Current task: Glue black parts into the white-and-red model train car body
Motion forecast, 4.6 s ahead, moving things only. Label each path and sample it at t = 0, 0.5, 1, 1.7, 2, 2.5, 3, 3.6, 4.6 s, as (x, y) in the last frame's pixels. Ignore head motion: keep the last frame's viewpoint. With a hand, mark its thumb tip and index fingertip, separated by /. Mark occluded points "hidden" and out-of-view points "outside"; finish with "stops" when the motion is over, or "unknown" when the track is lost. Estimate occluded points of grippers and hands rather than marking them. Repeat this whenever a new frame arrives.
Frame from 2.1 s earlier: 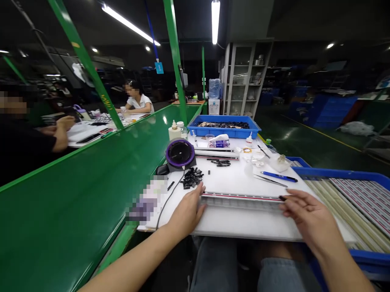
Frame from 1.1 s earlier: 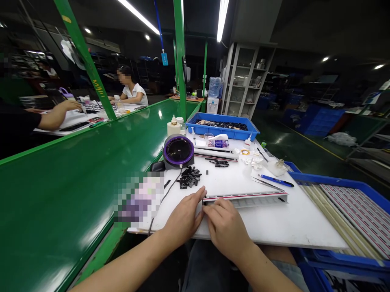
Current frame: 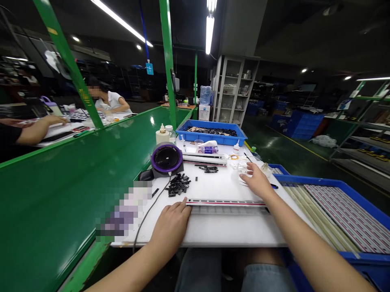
small translucent white glue bottle: (242, 175) (233, 166) (225, 161) (208, 183) (205, 186) stops
left hand: (180, 215)/(190, 213) (192, 212)/(189, 211) (192, 210)/(188, 206) stops
right hand: (241, 175)/(246, 164) (231, 168)/(233, 167) (225, 163)/(222, 162) (200, 181)/(202, 193) (196, 184)/(202, 197) (196, 184)/(202, 196) (195, 184)/(202, 197) (196, 184)/(204, 196) (197, 183)/(206, 196)

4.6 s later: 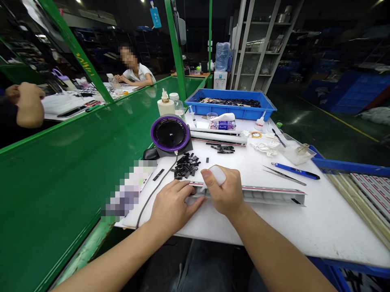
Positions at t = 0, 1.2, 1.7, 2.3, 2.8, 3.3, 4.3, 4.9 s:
white-and-red model train car body: (247, 194) (247, 194) (247, 194) (239, 192) (239, 194) (240, 193) (239, 192) (238, 196)
small translucent white glue bottle: (216, 176) (215, 176) (216, 176) (271, 148) (252, 149) (248, 155) stops
thin applicator needle: hidden hidden hidden hidden hidden (277, 131) (255, 158) (225, 193)
right hand: (204, 170)/(216, 188) (203, 170)/(215, 188) (203, 170)/(215, 188) (279, 142)/(267, 139) (251, 154)/(254, 150) (275, 148)/(276, 143) unknown

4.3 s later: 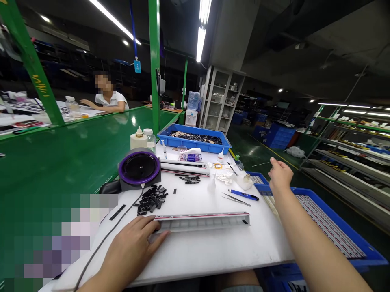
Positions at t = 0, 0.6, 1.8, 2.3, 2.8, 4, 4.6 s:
thin applicator needle: (213, 188) (189, 218) (172, 225) (257, 171) (247, 173) (254, 184) (254, 184)

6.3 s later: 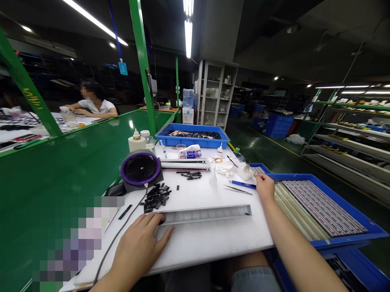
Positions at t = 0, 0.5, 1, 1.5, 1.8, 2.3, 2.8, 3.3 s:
white-and-red model train car body: (206, 215) (207, 216) (207, 213) (212, 210) (225, 210) (212, 210) (210, 213) (209, 212)
left hand: (170, 227)/(164, 222) (168, 226)/(161, 228) (169, 226)/(161, 225) (172, 218)/(175, 213) (232, 239)/(233, 246) (244, 212)/(249, 208) (246, 216)/(247, 210) (241, 218)/(242, 208)

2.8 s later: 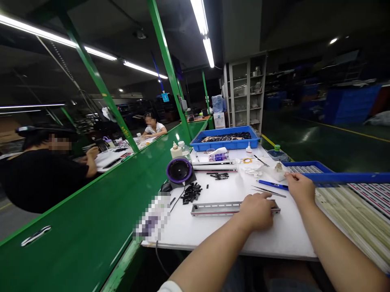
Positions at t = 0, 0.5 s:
left hand: (273, 216)/(276, 210) (264, 217)/(267, 207)

